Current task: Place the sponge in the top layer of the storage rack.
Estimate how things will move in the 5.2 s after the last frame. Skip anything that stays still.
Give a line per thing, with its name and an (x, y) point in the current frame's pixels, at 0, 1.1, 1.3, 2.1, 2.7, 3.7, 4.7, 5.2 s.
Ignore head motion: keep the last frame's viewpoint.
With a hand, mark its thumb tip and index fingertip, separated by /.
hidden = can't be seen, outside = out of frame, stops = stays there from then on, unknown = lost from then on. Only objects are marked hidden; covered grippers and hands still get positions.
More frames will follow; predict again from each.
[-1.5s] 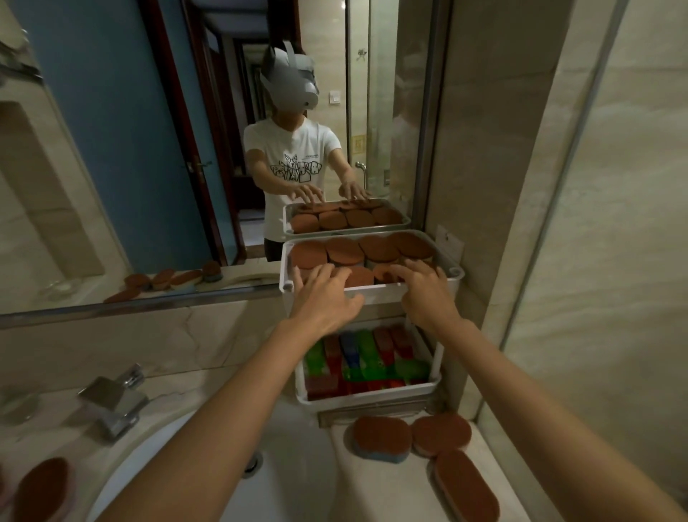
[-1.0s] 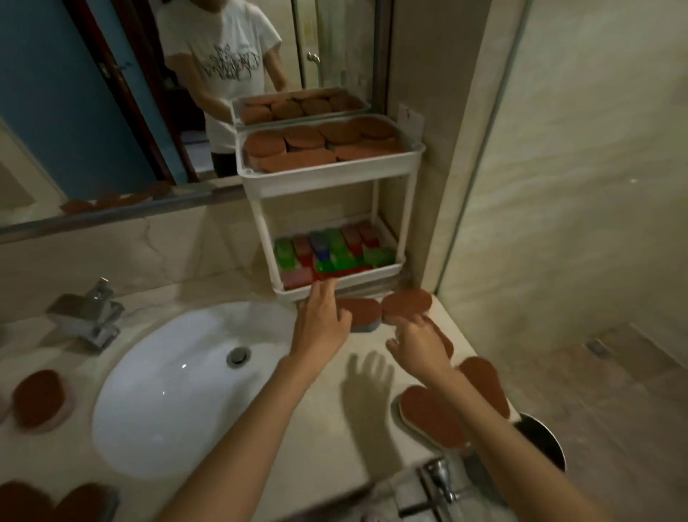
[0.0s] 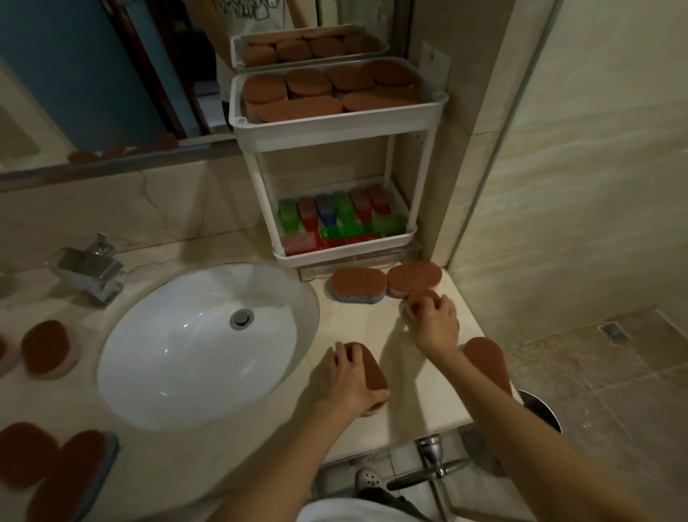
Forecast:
brown-topped yellow oval sponge: (365, 375) (327, 250) (303, 160) (256, 55) (258, 63) (264, 74) (258, 72) (258, 72)
brown-topped pink oval sponge: (424, 308) (371, 243) (357, 158) (309, 44) (299, 55) (297, 60) (303, 55) (303, 55)
brown-topped blue oval sponge: (358, 284) (358, 284) (358, 284) (358, 284) (358, 284) (358, 284) (358, 284) (364, 299)
left hand: (387, 392)/(352, 339) (328, 255)/(302, 241) (307, 166)/(274, 146) (245, 52)/(242, 57) (249, 60)/(242, 68) (246, 60)/(251, 51) (333, 210)/(340, 202) (357, 311)/(357, 273)
right hand: (411, 318)/(424, 308) (370, 232)/(392, 214) (358, 148)/(385, 124) (322, 29)/(329, 33) (318, 42)/(312, 57) (301, 47)/(302, 37) (374, 272)/(372, 253) (385, 291)/(377, 275)

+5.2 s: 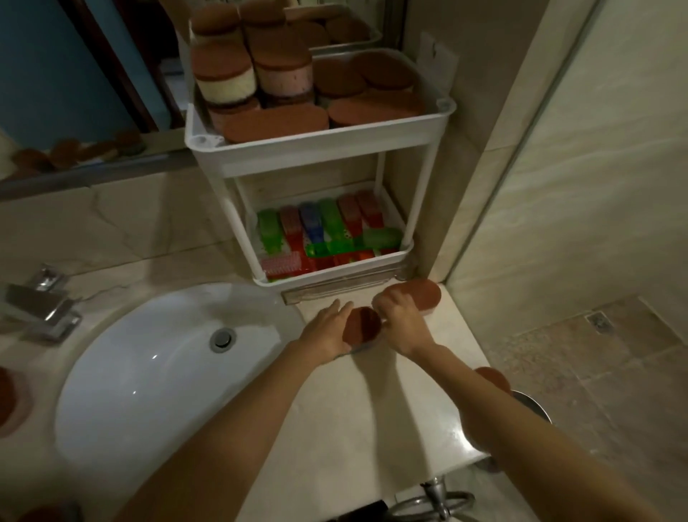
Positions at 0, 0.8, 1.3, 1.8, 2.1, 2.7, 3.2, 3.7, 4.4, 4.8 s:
brown-topped blue oval sponge: (358, 327) (338, 324) (357, 134) outside (347, 16) (335, 46) (341, 46) (341, 51) (342, 55) (342, 59)
brown-topped pink oval sponge: (415, 296) (390, 327) (432, 135) outside outside (378, 19) (381, 31) (387, 33) (385, 34) (382, 40)
left hand: (350, 343)/(349, 297) (338, 319)/(316, 304) (359, 121)/(321, 103) outside outside (321, 23)/(315, 42) (349, 88)/(336, 17) (356, 76)/(349, 17) (357, 72)/outside (357, 71)/(350, 6)
right hand: (381, 319)/(372, 299) (391, 317)/(409, 305) (429, 130)/(467, 131) outside outside outside/(404, 0) (398, 13)/(407, 0) (368, 41)/(365, 43) (378, 47)/(382, 15) (371, 47)/(376, 2)

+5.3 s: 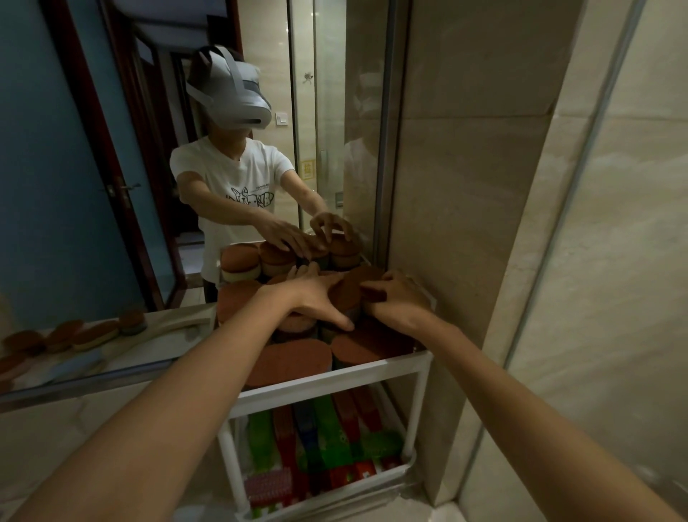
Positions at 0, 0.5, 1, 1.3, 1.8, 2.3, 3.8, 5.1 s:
brown-topped pink oval sponge: outside outside outside outside outside outside (373, 330) (371, 340)
brown-topped blue oval sponge: hidden hidden hidden hidden outside outside (295, 339) (286, 347)
left hand: (353, 326)/(350, 270) (350, 322)/(352, 302) outside outside outside outside (306, 360)/(289, 294) (269, 369)/(263, 323)
right hand: (365, 302)/(359, 277) (395, 372)/(384, 348) outside outside outside outside (372, 342)/(352, 282) (352, 349)/(332, 308)

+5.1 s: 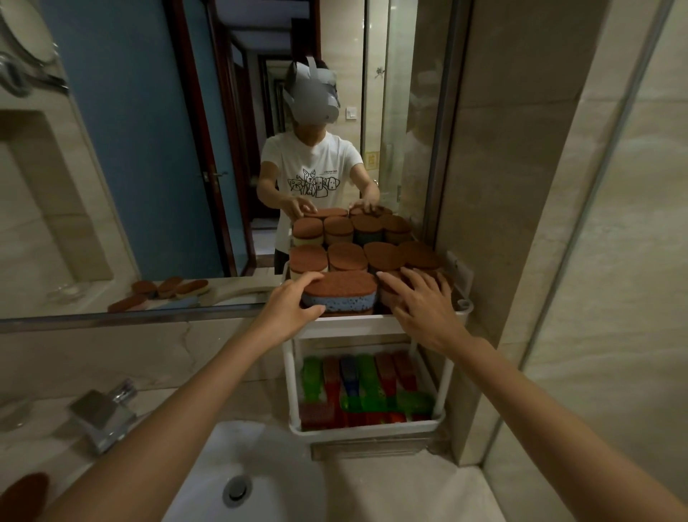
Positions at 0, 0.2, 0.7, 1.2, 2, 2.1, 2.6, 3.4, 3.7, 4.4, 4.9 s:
brown-topped yellow oval sponge: outside outside outside outside outside outside (128, 348) (350, 234) (349, 236) (349, 241) (345, 244)
brown-topped pink oval sponge: outside outside outside outside outside outside (80, 350) (309, 238) (310, 241) (310, 246) (310, 248)
left hand: (325, 305)/(324, 272) (326, 304)/(324, 271) (201, 385)/(207, 365) outside outside outside (68, 349)/(42, 339) (302, 226)/(287, 224) (303, 231)/(296, 232) (302, 236)/(295, 239) (300, 239)/(300, 242)
right hand: (392, 300)/(379, 267) (391, 301)/(383, 268) (241, 409)/(240, 396) outside outside outside (139, 346)/(155, 351) (356, 223)/(360, 232) (354, 224)/(356, 234) (356, 230)/(361, 241) (342, 234)/(346, 226)

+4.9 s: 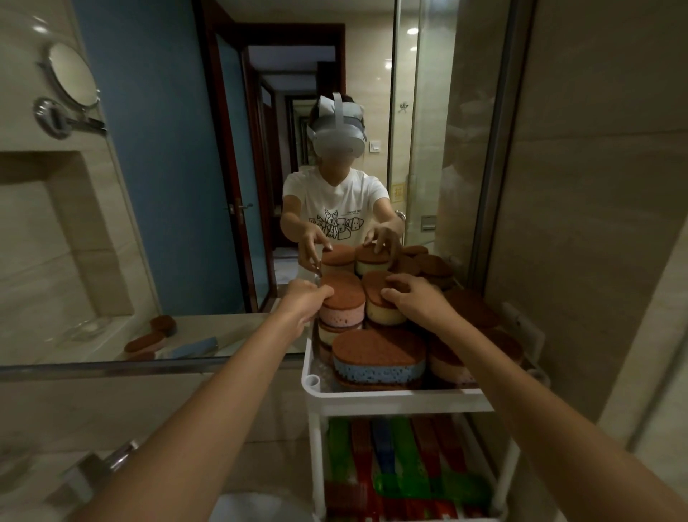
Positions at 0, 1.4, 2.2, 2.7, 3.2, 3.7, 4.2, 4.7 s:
brown-topped pink oval sponge: outside outside outside outside (335, 296) (434, 283) (433, 290) (437, 289)
brown-topped pink oval sponge: outside outside outside outside (282, 289) (375, 261) (391, 245) (469, 251)
left hand: (331, 289)/(331, 291) outside outside outside (278, 299)/(265, 301) (370, 253)/(346, 252) (382, 244)/(374, 245) (437, 256)/(427, 243)
right hand: (380, 284)/(384, 273) outside outside outside/(4, 491) (341, 312)/(371, 319) (447, 279)/(455, 280) (441, 273)/(445, 269) (487, 251)/(495, 238)

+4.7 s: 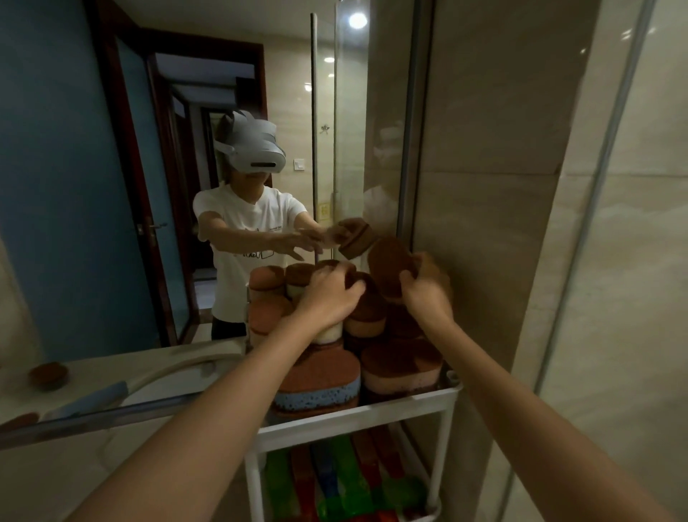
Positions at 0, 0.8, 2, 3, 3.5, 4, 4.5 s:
brown-topped pink oval sponge: (391, 269) (390, 301) hidden hidden hidden hidden hidden
brown-topped pink oval sponge: outside outside outside outside outside outside (281, 374)
brown-topped blue oval sponge: hidden hidden hidden outside outside outside (163, 411)
left hand: (363, 275)/(354, 263) (372, 328)/(360, 294) outside outside outside outside (206, 437)/(180, 346)
right hand: (406, 269)/(412, 256) (396, 297)/(405, 295) outside outside outside outside (258, 419)/(302, 352)

